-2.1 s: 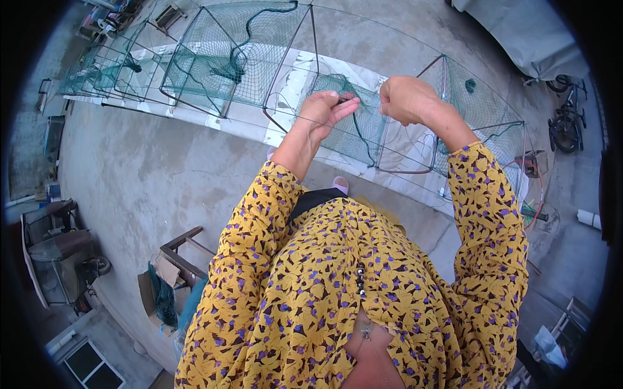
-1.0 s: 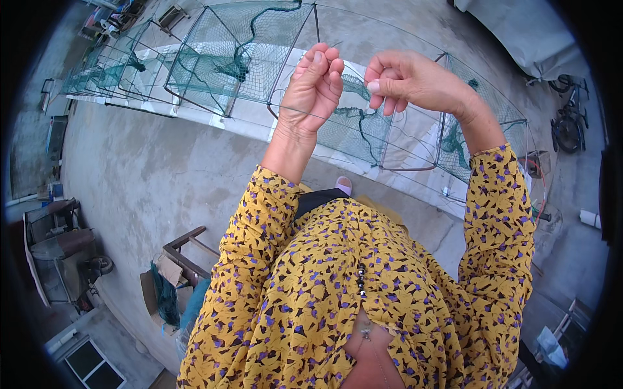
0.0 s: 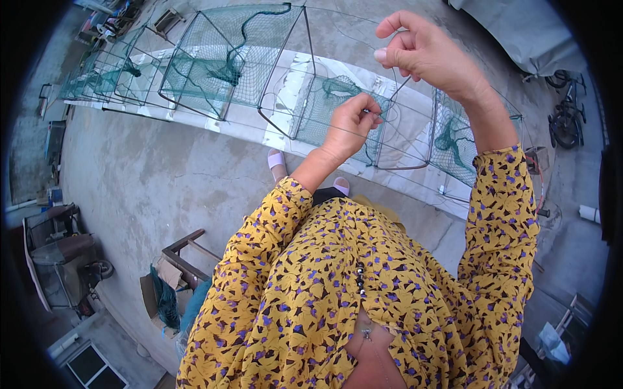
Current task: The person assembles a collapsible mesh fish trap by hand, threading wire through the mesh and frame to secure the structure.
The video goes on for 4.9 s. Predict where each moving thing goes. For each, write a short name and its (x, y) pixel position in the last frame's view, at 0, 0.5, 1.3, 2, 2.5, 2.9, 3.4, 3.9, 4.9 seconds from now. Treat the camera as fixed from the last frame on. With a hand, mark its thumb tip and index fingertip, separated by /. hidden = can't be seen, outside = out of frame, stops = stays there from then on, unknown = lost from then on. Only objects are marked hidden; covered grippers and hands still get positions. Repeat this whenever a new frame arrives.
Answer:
thin green tying wire: (389, 88) (381, 109) (379, 86) (376, 93) (376, 100) (376, 100) (375, 100) (365, 108) (365, 92)
green mesh funnel net: (331, 115) (327, 114) (327, 117) (328, 112) (328, 112) (327, 112) (326, 112) (351, 136) (332, 110)
left hand: (373, 115)/(376, 113) (370, 112)/(374, 112) (385, 109)/(373, 112) (369, 107)/(363, 106) (366, 114)/(365, 106) (367, 115)/(368, 106) (366, 113)/(368, 106) (364, 112)/(362, 113) (365, 105)/(371, 118)
right hand: (379, 50)/(383, 52) (392, 129)/(394, 119) (361, 39)/(362, 41) (388, 77)/(393, 80) (395, 96)/(391, 96) (397, 99)/(395, 98) (398, 99)/(393, 98) (374, 111)/(378, 106) (370, 87)/(357, 81)

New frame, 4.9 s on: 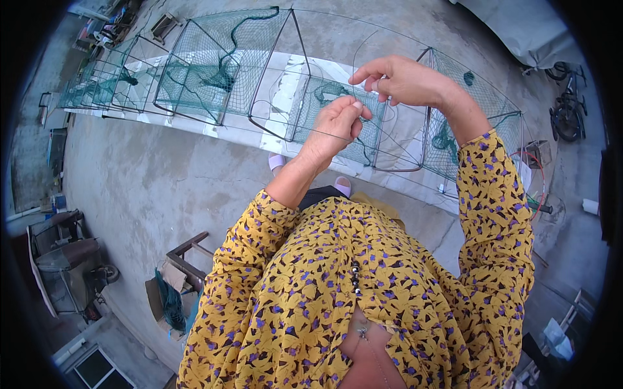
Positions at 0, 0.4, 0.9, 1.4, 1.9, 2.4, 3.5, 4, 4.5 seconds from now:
thin green tying wire: (360, 92) (359, 110) (359, 97) (367, 117) (403, 86) (399, 83) (405, 89) (421, 50) (423, 60)
green mesh funnel net: (326, 112) (370, 129) (385, 138) (333, 116) (330, 119) (360, 135) (366, 133) (375, 126) (343, 139)
left hand: (361, 106)/(368, 118) (353, 114)/(362, 125) (371, 107)/(370, 119) (379, 124)/(372, 109) (380, 112)/(382, 106) (374, 101)/(377, 101) (376, 94)/(376, 97) (403, 77)/(403, 83) (426, 67)/(424, 75)
right hand: (365, 87)/(352, 81) (373, 114)/(375, 107) (370, 106)/(381, 106) (381, 122)/(389, 123) (416, 56)/(417, 66) (418, 42)/(419, 50) (428, 86)/(436, 93) (448, 17)/(443, 19) (431, 63)/(430, 64)

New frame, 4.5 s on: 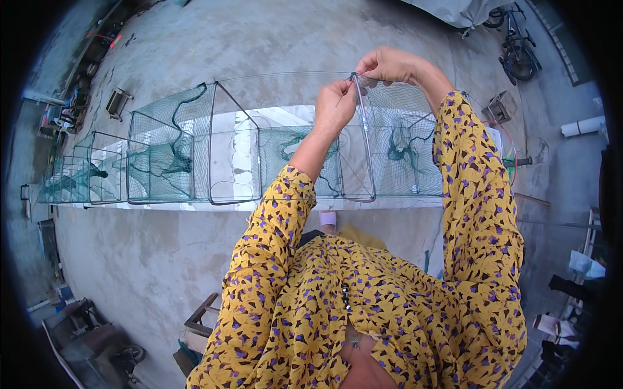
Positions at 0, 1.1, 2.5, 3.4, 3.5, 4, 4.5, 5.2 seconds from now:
thin green tying wire: (352, 80) (327, 111) (328, 100) (345, 80) (346, 78) (331, 89) (328, 105) (324, 97)
left hand: (357, 85)/(359, 93) (336, 78)/(346, 82) (322, 87)/(334, 90) (339, 93)/(349, 81) (339, 92)/(347, 80) (323, 86)/(331, 92) (321, 92)/(330, 93) (315, 89)/(328, 93)
right hand: (359, 80)/(359, 81) (322, 95)/(330, 93) (343, 98)/(334, 95) (359, 60)/(363, 57) (369, 53)/(374, 52) (341, 83)/(346, 86) (342, 105)/(337, 105) (336, 99)/(331, 97)

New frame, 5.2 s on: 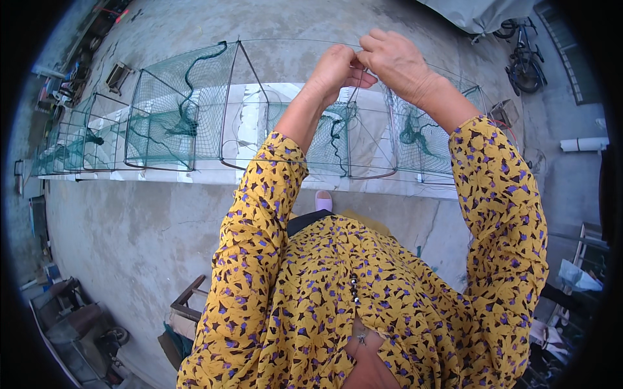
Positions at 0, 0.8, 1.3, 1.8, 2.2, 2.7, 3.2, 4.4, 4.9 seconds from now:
thin green tying wire: (360, 62) (357, 60) (378, 49) (378, 51) (311, 88) (300, 103) (256, 124) (343, 89) (293, 105)
green mesh funnel net: (326, 141) (326, 141) (326, 141) (326, 141) (326, 141) (315, 143) (301, 153) (312, 133) (317, 139)
left hand: (351, 54)/(364, 61) (352, 58)/(362, 62) (367, 63)/(374, 52) (363, 65)/(370, 55) (294, 86)/(280, 80) (292, 104)/(285, 99) (263, 83)/(277, 82) (286, 102)/(278, 103) (288, 102)/(283, 106)
right hand: (373, 66)/(368, 63) (373, 65)/(368, 62) (391, 32)/(397, 30) (407, 29)/(410, 26) (343, 78)/(333, 71) (317, 105)/(309, 96) (253, 113)/(249, 109) (424, 37)/(431, 46) (302, 103)/(301, 100)

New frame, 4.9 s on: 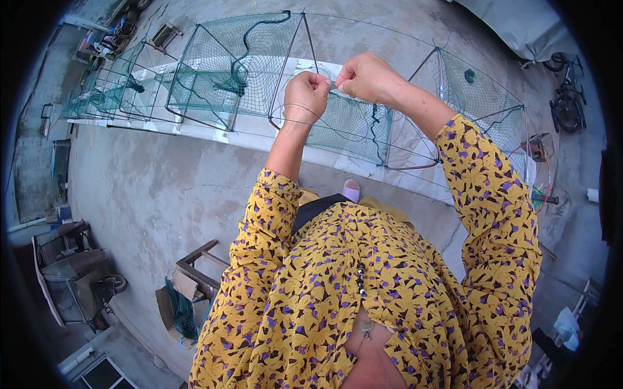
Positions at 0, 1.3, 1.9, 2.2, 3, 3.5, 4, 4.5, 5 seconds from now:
thin green tying wire: (333, 88) (330, 84) (319, 69) (324, 56) (324, 91) (322, 89) (316, 91) (316, 82) (343, 84)
left hand: (329, 84)/(324, 86) (329, 79)/(331, 84) (316, 77)/(305, 72) (333, 79)/(332, 78) (323, 80)/(322, 78) (320, 82)/(319, 79) (316, 85)/(309, 84) (322, 86)/(315, 86) (331, 89)/(328, 85)
right hand: (342, 87)/(342, 84) (336, 80)/(337, 72) (330, 66)/(335, 63) (317, 12)/(323, 18) (330, 86)/(339, 82) (331, 100)/(330, 90) (324, 98)/(326, 89) (320, 81)/(321, 72) (358, 80)/(370, 70)

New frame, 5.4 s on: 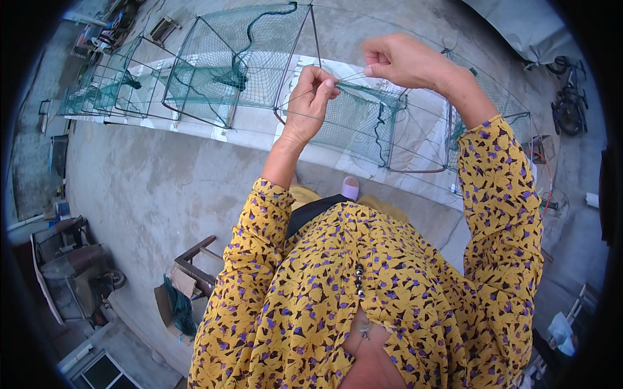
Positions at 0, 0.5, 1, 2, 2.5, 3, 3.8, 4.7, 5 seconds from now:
thin green tying wire: (350, 78) (356, 81) (373, 81) (336, 97) (338, 95) (338, 91) (324, 82) (325, 87) (329, 84)
left hand: (333, 81)/(331, 79) (325, 83)/(327, 74) (321, 88)/(327, 80) (331, 91)/(333, 94) (333, 90)/(335, 93) (336, 89)/(333, 91) (325, 81)/(328, 86) (320, 81)/(317, 78) (329, 87)/(328, 85)
right hand: (372, 72)/(383, 65) (384, 78)/(398, 74) (408, 75)/(421, 76) (347, 93)/(346, 93) (348, 90)/(350, 89) (342, 88)/(345, 83) (322, 72)/(326, 79) (334, 90)/(341, 92) (335, 77)/(337, 72)

